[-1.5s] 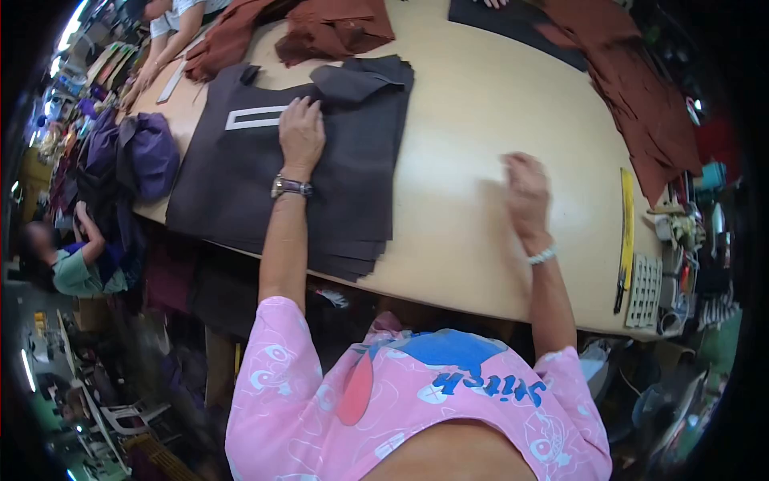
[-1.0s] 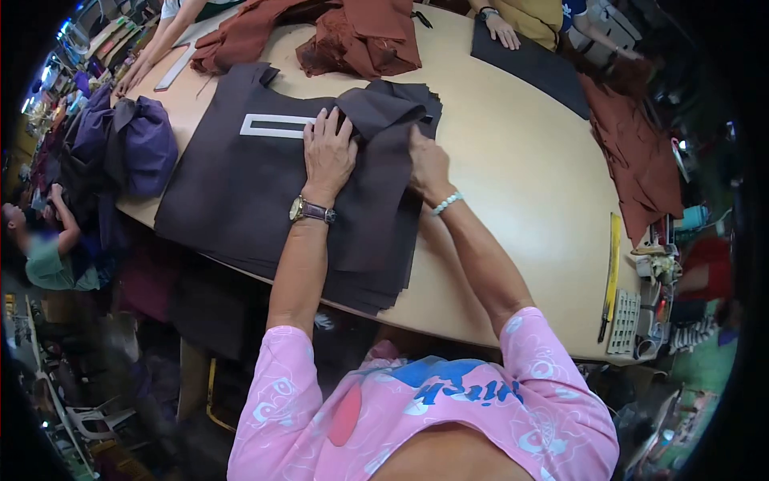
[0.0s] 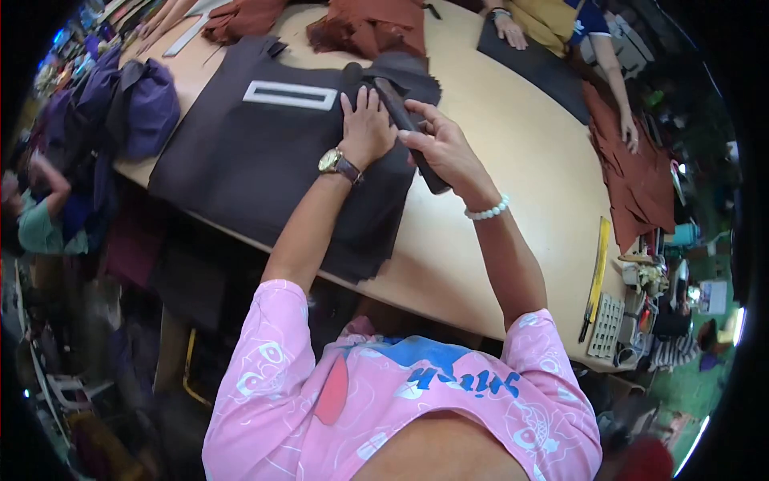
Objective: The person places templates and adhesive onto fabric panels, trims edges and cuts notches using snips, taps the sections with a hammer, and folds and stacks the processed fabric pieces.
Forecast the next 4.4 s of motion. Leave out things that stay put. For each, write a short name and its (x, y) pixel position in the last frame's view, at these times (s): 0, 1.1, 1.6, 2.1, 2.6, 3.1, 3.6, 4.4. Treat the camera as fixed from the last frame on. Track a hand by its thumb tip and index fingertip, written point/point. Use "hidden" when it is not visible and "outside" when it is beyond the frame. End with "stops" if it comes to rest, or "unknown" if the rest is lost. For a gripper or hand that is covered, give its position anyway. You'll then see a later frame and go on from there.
dark metal hammer: (408, 130) (384, 132) stops
dark grey fabric panel: hidden (184, 284) (180, 277) (209, 308) (467, 314) (571, 164) (569, 195) (523, 255)
left hand: (396, 126)/(383, 100) (218, 284)/(218, 278) (216, 286)/(212, 284) (208, 240)/(206, 233) (563, 277)/(577, 267) (565, 40)/(573, 37) (503, 201)/(522, 199) (492, 299)/(494, 273)

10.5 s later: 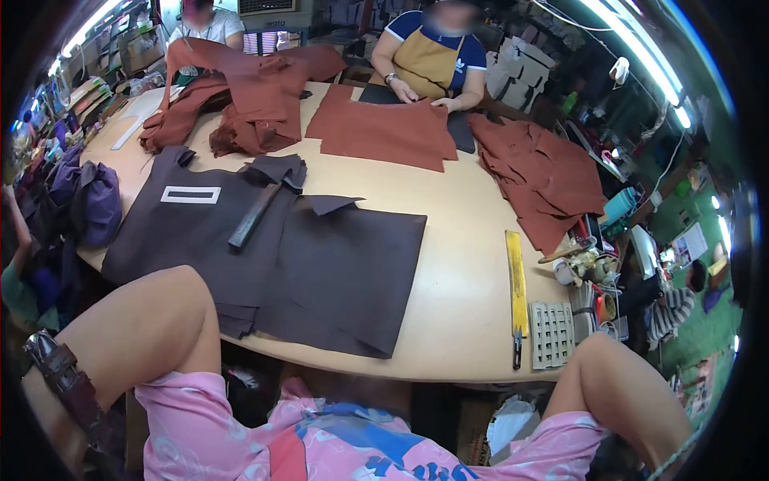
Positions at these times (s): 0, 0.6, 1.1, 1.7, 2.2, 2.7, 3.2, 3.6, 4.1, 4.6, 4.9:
dark grey fabric panel: (342, 274) (342, 274) (342, 274) (349, 279) (388, 286) (393, 283) (382, 280) (378, 281) (376, 283) (376, 282) (392, 282)
right hand: (646, 437)/(660, 379) (645, 459)/(663, 403) (545, 403)/(537, 357) (400, 269)/(423, 258) (445, 275)/(469, 262) (457, 246)/(469, 246) (438, 249)/(462, 242) (435, 250)/(459, 240) (432, 254)/(453, 241) (433, 253)/(454, 238) (444, 257)/(469, 244)

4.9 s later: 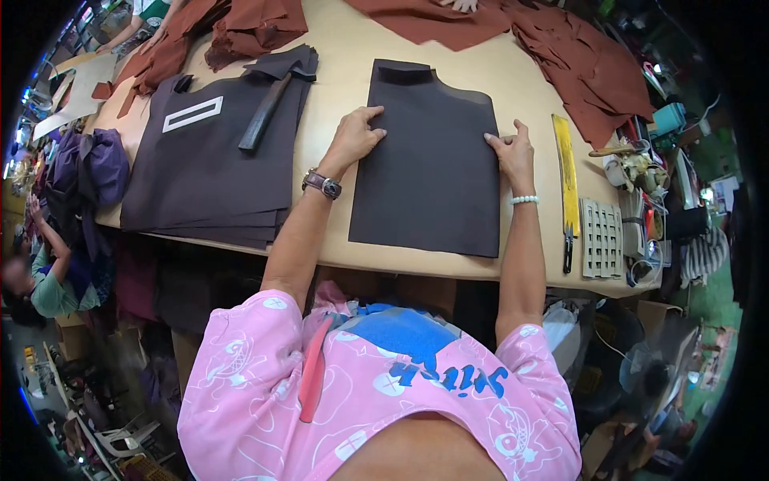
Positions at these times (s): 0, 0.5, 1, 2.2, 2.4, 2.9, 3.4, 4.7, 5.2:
dark grey fabric panel: (429, 165) (425, 165) (425, 167) (431, 167) (432, 170) (411, 190) (406, 206) (413, 198) (416, 200)
black thread snips: (567, 250) (567, 250) (567, 250) (567, 250) (567, 250) (567, 250) (567, 250) (556, 240) (493, 145)
left hand: (383, 131)/(382, 110) (373, 134)/(374, 111) (372, 141)/(371, 116) (456, 150)/(451, 113) (458, 151)/(451, 115) (437, 191)/(430, 149) (455, 174)/(459, 142) (467, 140)/(459, 123) (469, 130)/(461, 120)
right hand: (487, 137)/(514, 124) (481, 146)/(510, 131) (482, 147)/(510, 130) (441, 131)/(456, 107) (467, 123)/(481, 103) (455, 153)/(473, 124) (459, 151)/(477, 120) (554, 246)/(561, 242) (496, 126)/(490, 123)

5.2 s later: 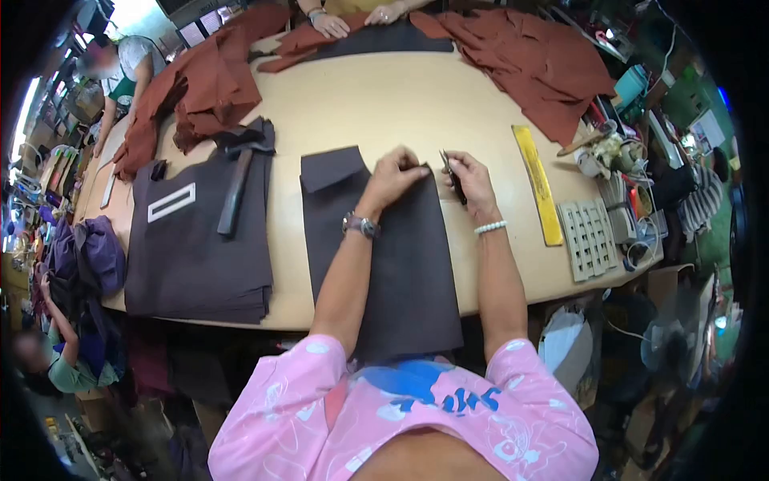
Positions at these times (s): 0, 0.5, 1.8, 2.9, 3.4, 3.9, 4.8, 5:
dark grey fabric panel: (387, 255) (388, 260) (389, 262) (407, 264) (397, 268) (398, 267) (412, 269) (409, 257)
black thread snips: (454, 179) (456, 185) (448, 188) (533, 193) stops
left hand: (427, 171)/(417, 163) (426, 168)/(423, 150) (427, 173)/(427, 149) (349, 255)/(334, 241) (364, 270)/(345, 237) (297, 263)/(285, 240) (406, 286)/(393, 249) (406, 291)/(391, 254)
right hand: (452, 159)/(446, 157) (447, 168)/(437, 162) (440, 177)/(435, 161) (445, 236)/(463, 202) (368, 261)/(377, 258) (487, 237)/(485, 227) (513, 268)/(535, 254) (536, 223)/(549, 214)

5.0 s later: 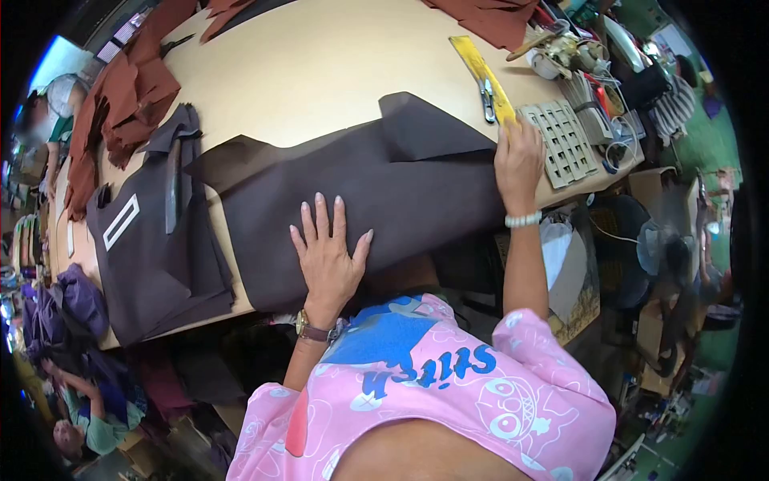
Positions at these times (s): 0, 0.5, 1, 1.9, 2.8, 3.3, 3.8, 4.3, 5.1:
black thread snips: (488, 101) (460, 130) (457, 110) (432, 110) (443, 82) stops
long yellow template strip: (487, 81) (487, 81) (487, 81) (487, 81) (492, 93) (408, 31) (359, 157) (343, 154) (342, 151)
left hand: (366, 235)/(338, 199) (365, 236)/(338, 200) (365, 236)/(337, 200) (364, 235)/(339, 201) (306, 188)/(263, 153) (278, 171)/(250, 149) (276, 208)/(250, 185) (299, 214)/(274, 191) (298, 213)/(275, 191)
right hand: (496, 131)/(509, 119) (461, 130)/(460, 121) (460, 107)/(463, 106) (440, 104)/(440, 101) (459, 67)/(470, 64) (421, 60)/(433, 27) (437, 149)/(454, 129) (443, 141)/(448, 122) (439, 145)/(439, 122)

